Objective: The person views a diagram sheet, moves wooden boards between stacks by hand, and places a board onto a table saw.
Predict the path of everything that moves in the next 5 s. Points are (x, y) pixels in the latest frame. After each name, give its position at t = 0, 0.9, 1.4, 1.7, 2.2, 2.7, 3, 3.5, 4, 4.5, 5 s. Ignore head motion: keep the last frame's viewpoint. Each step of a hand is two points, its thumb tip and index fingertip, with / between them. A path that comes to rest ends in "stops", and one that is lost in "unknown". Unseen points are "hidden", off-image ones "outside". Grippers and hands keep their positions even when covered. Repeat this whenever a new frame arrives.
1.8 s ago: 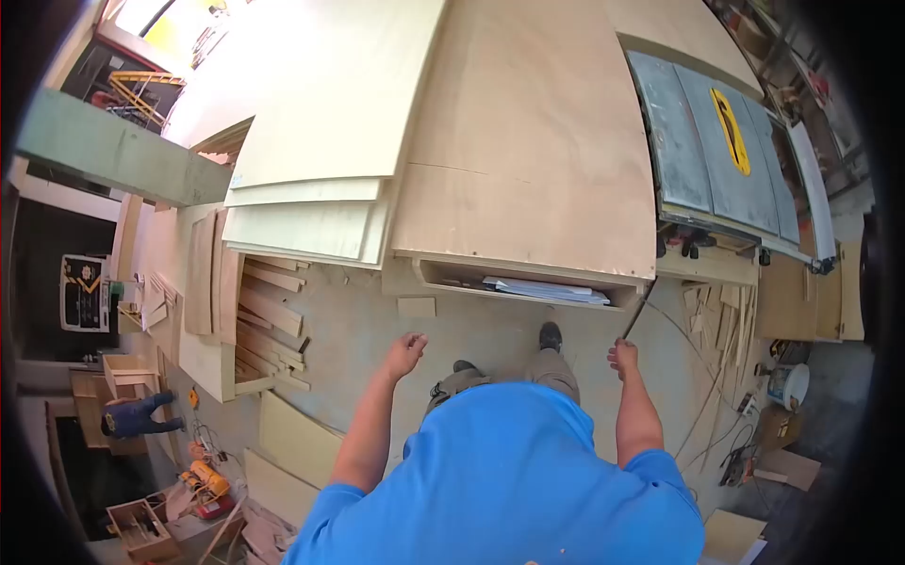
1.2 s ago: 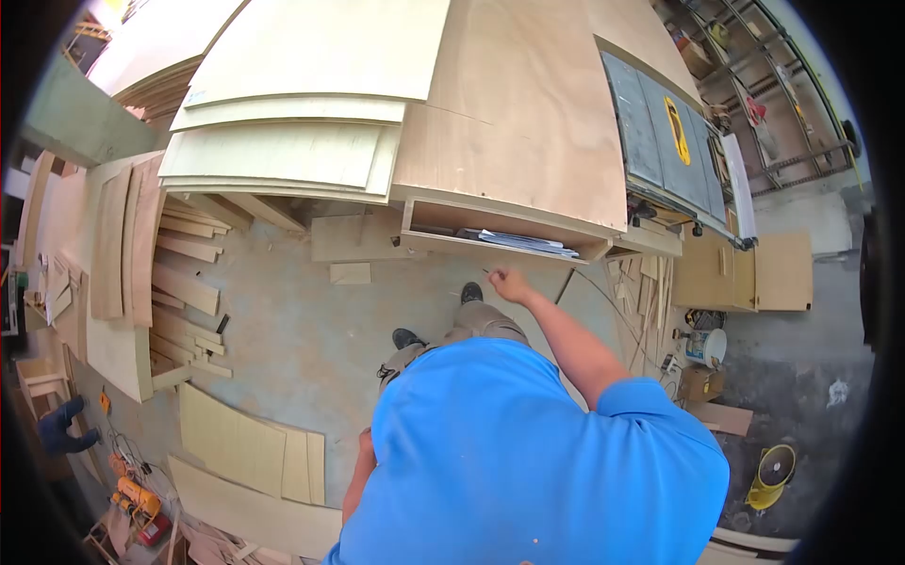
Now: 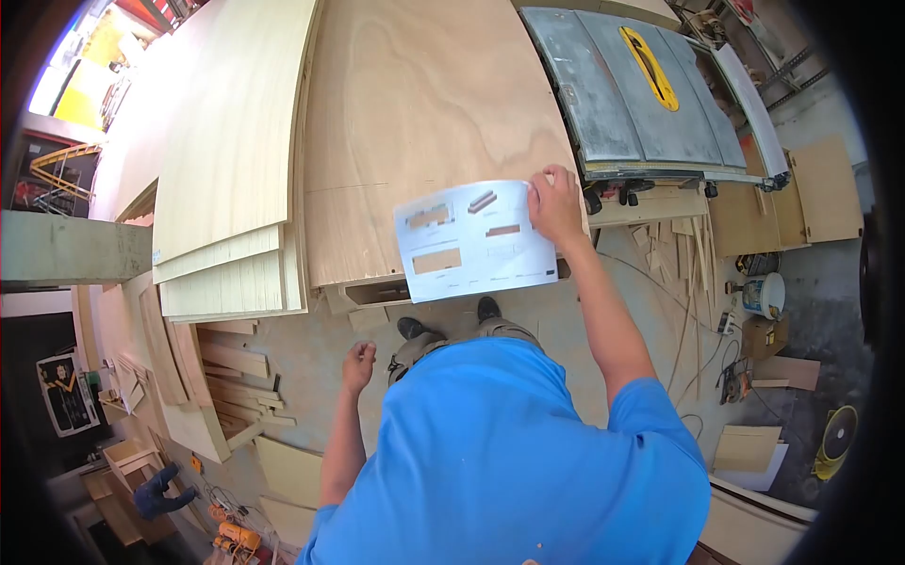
white printed diagram sheet: (477, 242) (482, 220) stops
left hand: (372, 344)/(372, 344) (357, 220)/(339, 213) (356, 218)/(339, 212) (356, 219)/(339, 213) (357, 219)/(338, 214) (357, 221)/(339, 215) (357, 219)/(339, 214) (357, 220)/(339, 214) (356, 220)/(339, 216) (357, 221)/(339, 216) (357, 227)/(338, 218)
right hand: (531, 190)/(534, 183) (544, 153)/(542, 147) (558, 147)/(552, 155) (546, 154)/(550, 156) (558, 149)/(552, 156) (560, 149)/(551, 158) (560, 149)/(551, 157) (560, 149)/(551, 158) (558, 149)/(551, 158) (556, 149)/(550, 155) (528, 164)/(540, 147)

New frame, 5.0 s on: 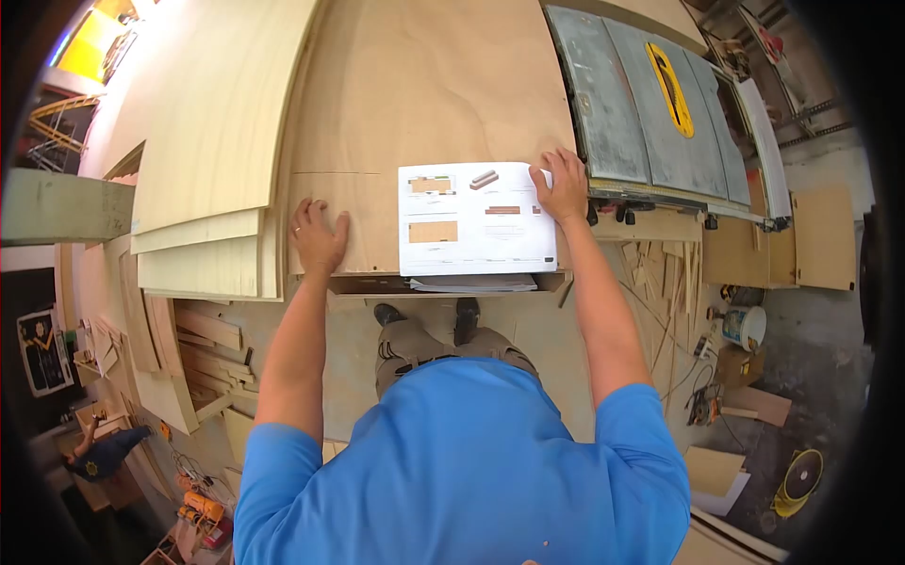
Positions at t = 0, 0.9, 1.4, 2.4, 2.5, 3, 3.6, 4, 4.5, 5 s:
white printed diagram sheet: (477, 219) (468, 284) (475, 289) (444, 290) (444, 290) (444, 290) hidden hidden hidden hidden
cream plywood board with sticker: (219, 106) (219, 106) (219, 106) (219, 106) (219, 106) (193, 89) (206, 82) (190, 76) (138, 100) (119, 128)
left hand: (343, 217)/(323, 205) (429, 304)/(413, 295) (429, 285)/(436, 282) (352, 385)/(354, 388) (346, 387)/(349, 390) (279, 433)/(285, 432) (207, 368)/(214, 367) (133, 284)/(140, 282) (112, 214)/(128, 213) (97, 194)/(106, 198)
right hand: (532, 172)/(547, 155) (535, 296)/(537, 288) (530, 306)/(529, 299) (475, 298)/(491, 293) (429, 296)/(448, 290) (248, 156)/(281, 161) (261, 143)/(311, 146) (248, 153)/(283, 163) (195, 190)/(211, 198) (135, 210)/(148, 216)

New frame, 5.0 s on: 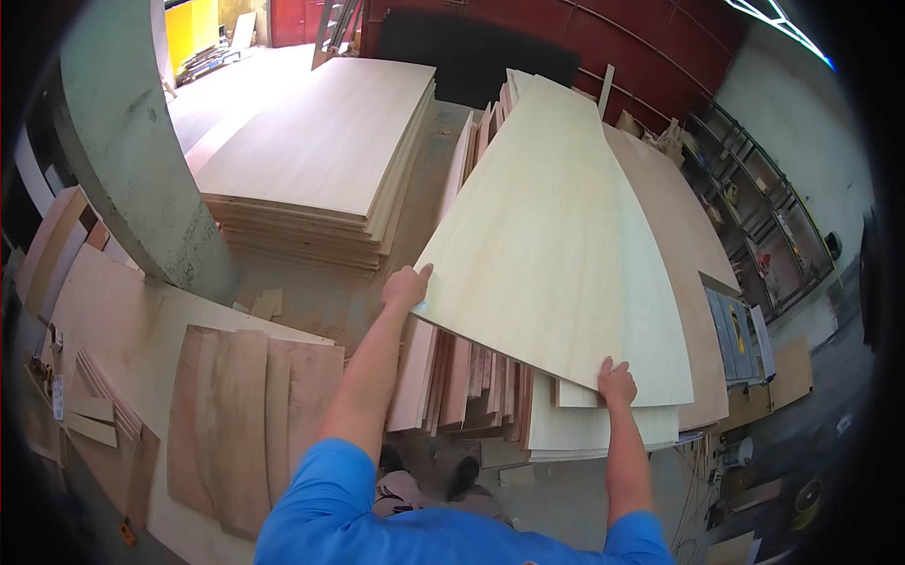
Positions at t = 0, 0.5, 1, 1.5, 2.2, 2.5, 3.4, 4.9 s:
cream plywood board with sticker: (534, 226) (535, 292) (546, 382) (534, 387) (364, 225) (345, 152) stops
pale greenish plywood board: (651, 311) (651, 311) (651, 311) (651, 311) (651, 311) (651, 311) (598, 260) (521, 359)
left hand: (430, 267)/(409, 280) (415, 399)/(396, 408) (453, 552)/(445, 557) (471, 556)/(473, 556) (192, 298)/(205, 313) (160, 245)/(172, 240) (562, 390)/(543, 381) (415, 555)/(406, 559)
right hand: (610, 359)/(620, 372) (624, 454)/(630, 460) (651, 507)/(648, 512) (704, 444)/(703, 452) (497, 330)/(497, 352) (498, 201)/(487, 209) (677, 372)/(694, 373) (620, 536)/(627, 532)

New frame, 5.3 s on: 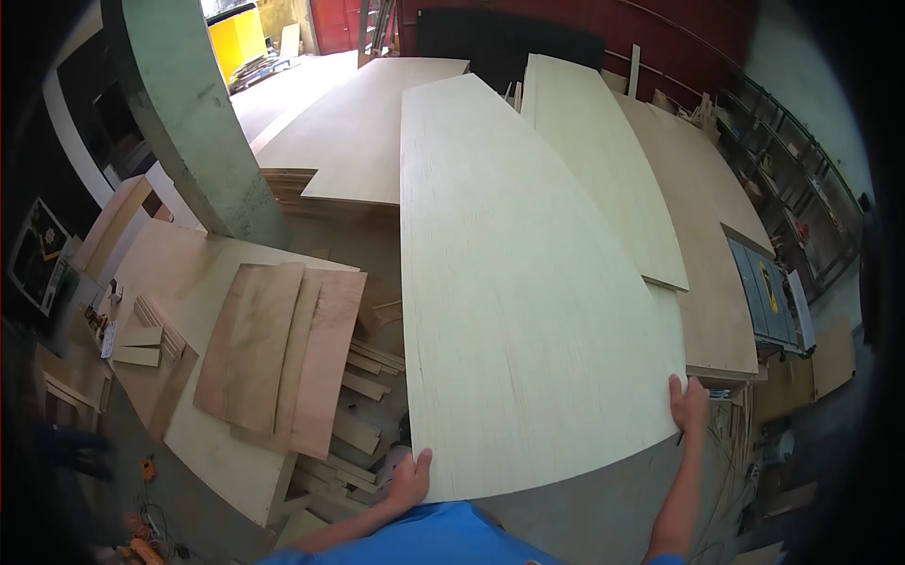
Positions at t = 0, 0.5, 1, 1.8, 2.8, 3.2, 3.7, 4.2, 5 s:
pale greenish plywood board: (516, 290) (424, 262) (377, 146) (391, 126) (391, 126) (391, 126) (391, 126) (391, 126) hidden
cream plywood board with sticker: (615, 162) (615, 162) (615, 162) (615, 162) (521, 138) (472, 184) (515, 256) (394, 209) (370, 111)
left hand: (426, 452)/(422, 463) (274, 347)/(280, 363) (250, 152)/(244, 159) (412, 269)/(410, 273) (424, 198)/(409, 210) (336, 308)/(335, 319) (428, 419)/(425, 431) (270, 302)/(283, 319) (362, 286)/(367, 293)
right hand: (675, 377)/(686, 388) (571, 351)/(576, 352) (435, 149)/(435, 160) (623, 280)/(626, 290) (577, 272)/(600, 291) (542, 400)/(560, 413) (647, 386)/(656, 395) (562, 299)/(582, 322) (577, 300)/(578, 319)

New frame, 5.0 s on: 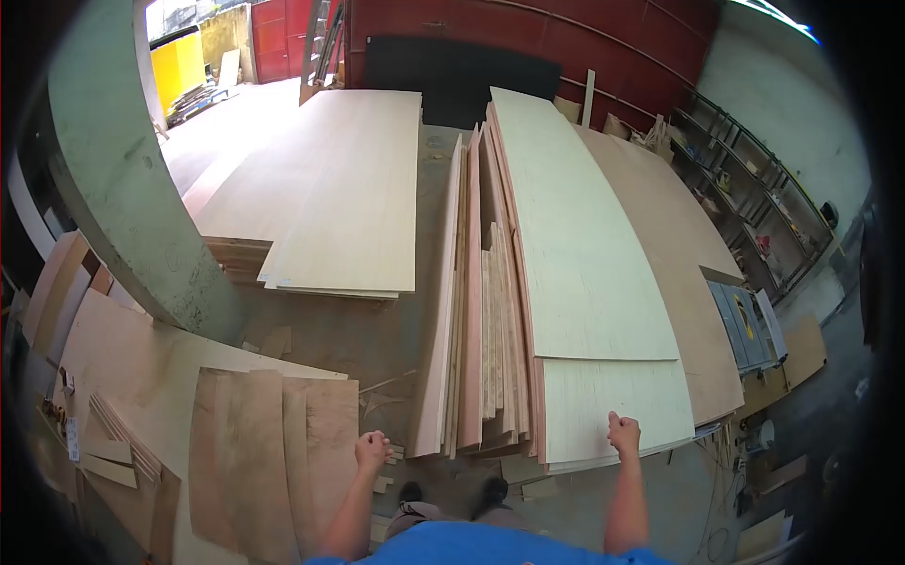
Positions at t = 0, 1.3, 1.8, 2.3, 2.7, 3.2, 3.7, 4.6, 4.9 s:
pale greenish plywood board: (587, 233) (540, 288) (522, 392) (567, 416) (527, 436) (391, 339) (374, 202) stops
pale greenish plywood board: (611, 403) (611, 403) (611, 403) (611, 403) (611, 403) (611, 403) (611, 403) (628, 307) (630, 348)
left hand: (380, 430)/(386, 435) (441, 393)/(431, 405) (369, 555)/(369, 560) outside outside (245, 465)/(250, 474) (318, 404)/(319, 401) (568, 427)/(546, 420) (564, 421)/(537, 420)
right hand: (613, 412)/(613, 427) (627, 424)/(643, 430) (600, 555)/(604, 557) (675, 497)/(676, 501) (676, 490)/(679, 494) (572, 436)/(568, 445) (563, 366)/(556, 371) (687, 408)/(697, 416) (684, 412)/(693, 421)

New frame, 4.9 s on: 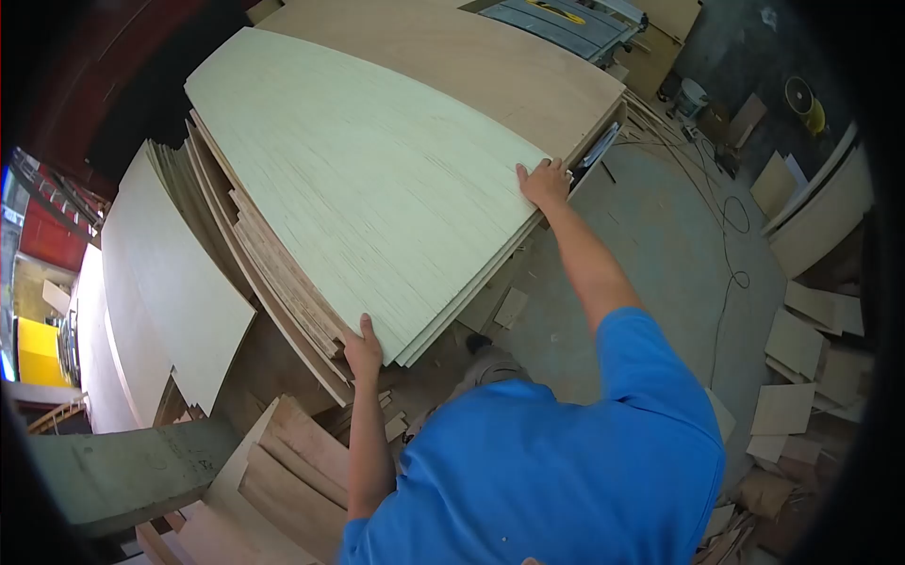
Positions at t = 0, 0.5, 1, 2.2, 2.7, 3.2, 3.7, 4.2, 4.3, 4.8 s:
pale greenish plywood board: (368, 184) (288, 281) (407, 326) (376, 315) (313, 395) (219, 362) (152, 285) stops
pale greenish plywood board: hidden (349, 131) (349, 131) (349, 131) (349, 131) (349, 131) (349, 131) (349, 131) (322, 159) (330, 157)
left hand: (365, 317)/(354, 330) (244, 424)/(252, 433) (370, 511)/(373, 503) (488, 517)/(497, 513) outside (249, 526)/(265, 530) (189, 465)/(190, 459) (371, 434)/(379, 433) (351, 405)/(354, 403) (341, 308)/(339, 330)
right hand: (521, 168)/(549, 165) (401, 379)/(432, 352) (566, 389)/(581, 379) (618, 319)/(624, 314) (534, 374)/(549, 357) (330, 399)/(351, 390) (231, 365)/(246, 363) (515, 226)/(528, 228) (531, 191)/(551, 179) (524, 188)/(550, 173)

